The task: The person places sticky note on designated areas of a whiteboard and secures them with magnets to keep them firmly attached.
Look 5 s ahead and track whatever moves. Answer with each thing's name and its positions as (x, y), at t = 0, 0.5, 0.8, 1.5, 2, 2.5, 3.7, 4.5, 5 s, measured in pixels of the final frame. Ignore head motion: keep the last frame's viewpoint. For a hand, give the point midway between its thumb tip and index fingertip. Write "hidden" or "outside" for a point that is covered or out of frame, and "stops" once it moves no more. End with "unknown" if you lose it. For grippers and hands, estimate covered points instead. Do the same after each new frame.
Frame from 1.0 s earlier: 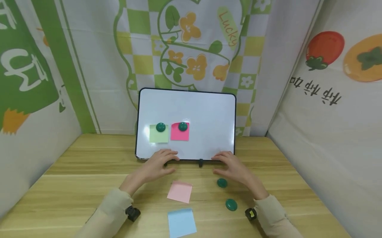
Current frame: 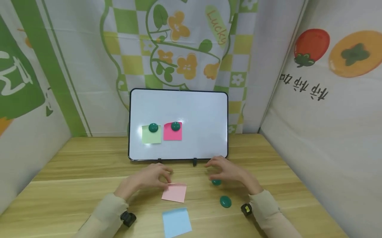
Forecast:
light pink sticky note: (174, 192) (171, 195) (170, 193) (171, 195) (171, 195) (171, 195) (178, 182) (191, 155) (194, 144)
round green magnet: (216, 181) (216, 181) (216, 180) (215, 180) (216, 180) (216, 180) (211, 167) (208, 153) (204, 142)
left hand: (164, 184) (164, 182) (163, 181) (164, 182) (164, 182) (164, 182) (170, 170) (180, 148) (182, 137)
right hand: (201, 171) (203, 172) (204, 174) (207, 176) (208, 179) (209, 180) (204, 167) (202, 153) (198, 143)

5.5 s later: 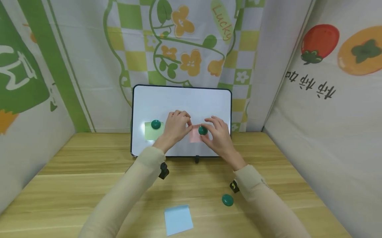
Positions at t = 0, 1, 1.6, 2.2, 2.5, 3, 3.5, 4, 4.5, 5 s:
round green magnet: (203, 130) (198, 124) stops
left hand: (186, 126) (187, 122) (186, 121) (185, 119) (185, 119) (185, 121) (180, 123) (175, 126) (171, 130) (168, 136)
right hand: (196, 131) (192, 124) (190, 124) (190, 123) (189, 123) (191, 124) (194, 129) (194, 134) (196, 138) (200, 144)

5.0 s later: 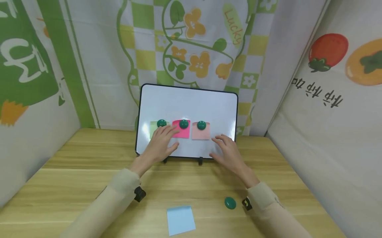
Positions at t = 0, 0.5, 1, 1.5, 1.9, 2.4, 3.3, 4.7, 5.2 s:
light blue sticky note: (181, 220) (181, 220) (181, 220) (181, 220) (181, 220) (181, 220) (180, 219) (180, 212) (180, 212)
left hand: (174, 136) (173, 145) (173, 154) (174, 169) (175, 174) (174, 192) (166, 205) (166, 198) (166, 198)
right hand: (205, 146) (207, 153) (212, 159) (216, 167) (218, 171) (219, 177) (219, 184) (222, 196) (223, 199)

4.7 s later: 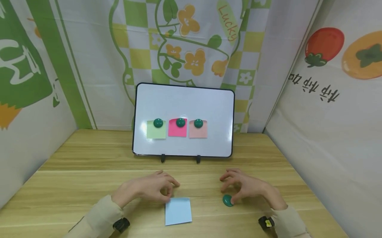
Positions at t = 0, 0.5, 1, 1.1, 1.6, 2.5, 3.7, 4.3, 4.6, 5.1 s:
light blue sticky note: (178, 211) (178, 211) (178, 211) (179, 210) (181, 207) (196, 186) (215, 151) (220, 137) (220, 136) (219, 133)
round green magnet: (228, 200) (227, 200) (225, 195) (225, 194) (222, 185) (222, 171) (223, 150) (224, 136) (223, 135) (221, 128)
left hand: (164, 198) (164, 198) (163, 197) (164, 197) (165, 194) (183, 174) (201, 142) (204, 127) (207, 125) (208, 121)
right hand: (220, 194) (221, 197) (220, 193) (219, 192) (217, 184) (216, 170) (217, 150) (219, 136) (218, 134) (217, 128)

